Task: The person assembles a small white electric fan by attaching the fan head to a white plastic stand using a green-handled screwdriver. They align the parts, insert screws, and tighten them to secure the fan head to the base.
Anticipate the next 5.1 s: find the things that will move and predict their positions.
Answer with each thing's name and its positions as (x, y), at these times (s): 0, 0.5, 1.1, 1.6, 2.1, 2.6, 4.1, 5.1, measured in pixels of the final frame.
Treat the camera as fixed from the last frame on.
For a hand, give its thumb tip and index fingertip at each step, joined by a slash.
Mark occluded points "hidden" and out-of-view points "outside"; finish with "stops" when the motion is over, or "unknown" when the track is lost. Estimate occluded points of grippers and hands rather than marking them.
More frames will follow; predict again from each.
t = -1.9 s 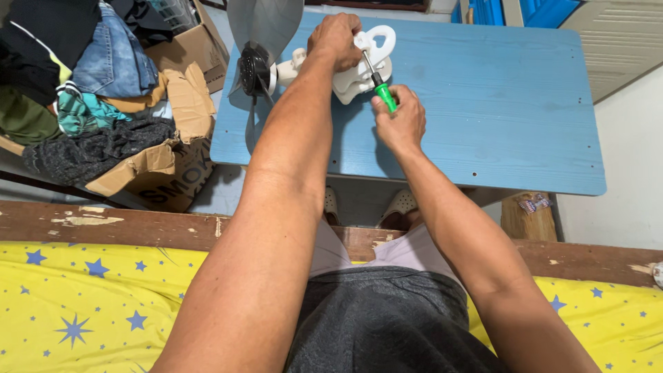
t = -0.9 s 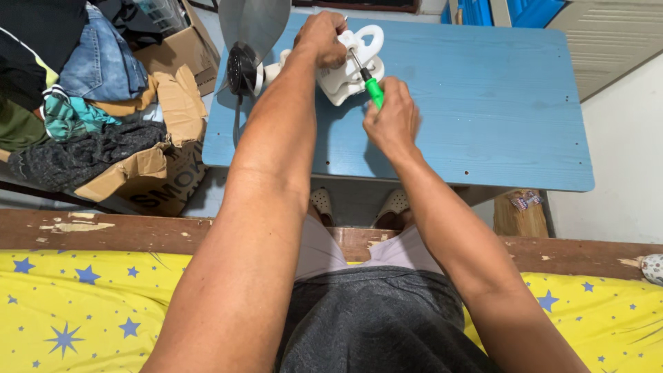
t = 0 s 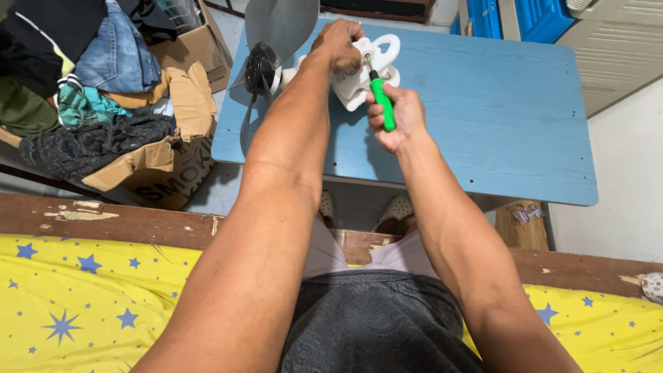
small white clip fan: (334, 73) (333, 73) (334, 72) (336, 71) (337, 74) (348, 78) (356, 89) (359, 75)
green-handled screwdriver: (379, 91) (379, 83) (379, 81) (376, 81) (391, 86) (420, 114) (421, 141) (421, 141)
left hand: (357, 65)/(360, 45) (355, 65)/(357, 46) (352, 65)/(358, 41) (352, 62)/(359, 42) (353, 66)/(361, 41) (367, 89)/(384, 65) (362, 71)/(332, 80) (361, 61)/(325, 71)
right hand: (378, 91)/(375, 92) (380, 103)/(388, 88) (379, 101)/(387, 77) (375, 99)/(382, 81) (395, 104)/(399, 87) (417, 135)/(424, 105) (407, 65)/(406, 61) unknown

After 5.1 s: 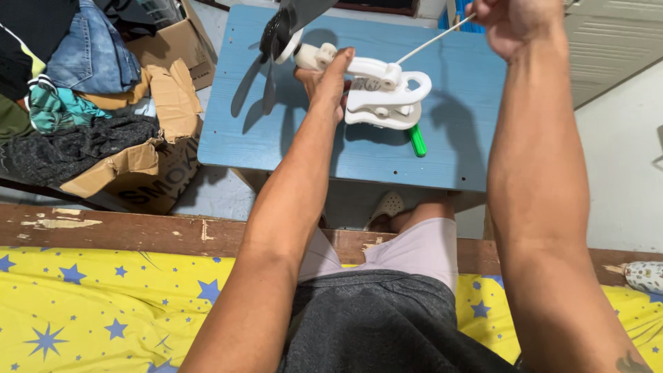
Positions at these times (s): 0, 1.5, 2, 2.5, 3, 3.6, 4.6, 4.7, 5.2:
small white clip fan: (350, 68) (353, 68) (355, 66) (362, 68) (360, 69) (356, 65) (385, 61) (386, 63) (386, 52)
green-handled screwdriver: (416, 138) (416, 138) (416, 138) (416, 138) (416, 138) (416, 138) (416, 138) (416, 138) (420, 118)
white power cord with plug: hidden (448, 94) (486, 58) (450, 91) (500, 51) (487, 68) (456, 64) (432, 55) (432, 55)
left hand: (352, 55)/(315, 65) (355, 53)/(315, 61) (358, 55)/(317, 61) (366, 54)/(323, 59) (365, 56)/(322, 61) (362, 49)/(317, 64) (391, 59)/(379, 64) (404, 59)/(377, 70) (402, 39)/(381, 68)

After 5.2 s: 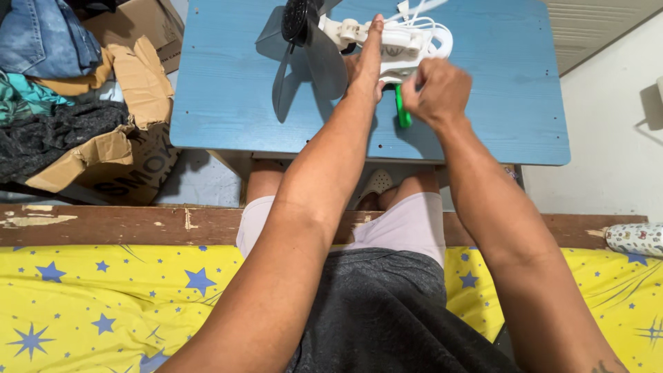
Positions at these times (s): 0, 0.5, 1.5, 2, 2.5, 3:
small white clip fan: (365, 35) (364, 40) (370, 50) (356, 53) (350, 49) (350, 49)
green-handled screwdriver: (401, 104) (446, 84) (440, 93) stops
left hand: (381, 20)/(360, 52) (380, 27)/(354, 54) (370, 78)/(344, 73) (307, 83)/(297, 71) (356, 113)/(334, 34) (342, 147)/(323, 55)
right hand: (409, 80)/(420, 78) (433, 101)/(450, 105) (395, 83)/(400, 39) (371, 86)/(371, 42) (352, 111)/(372, 39) (361, 137)/(372, 59)

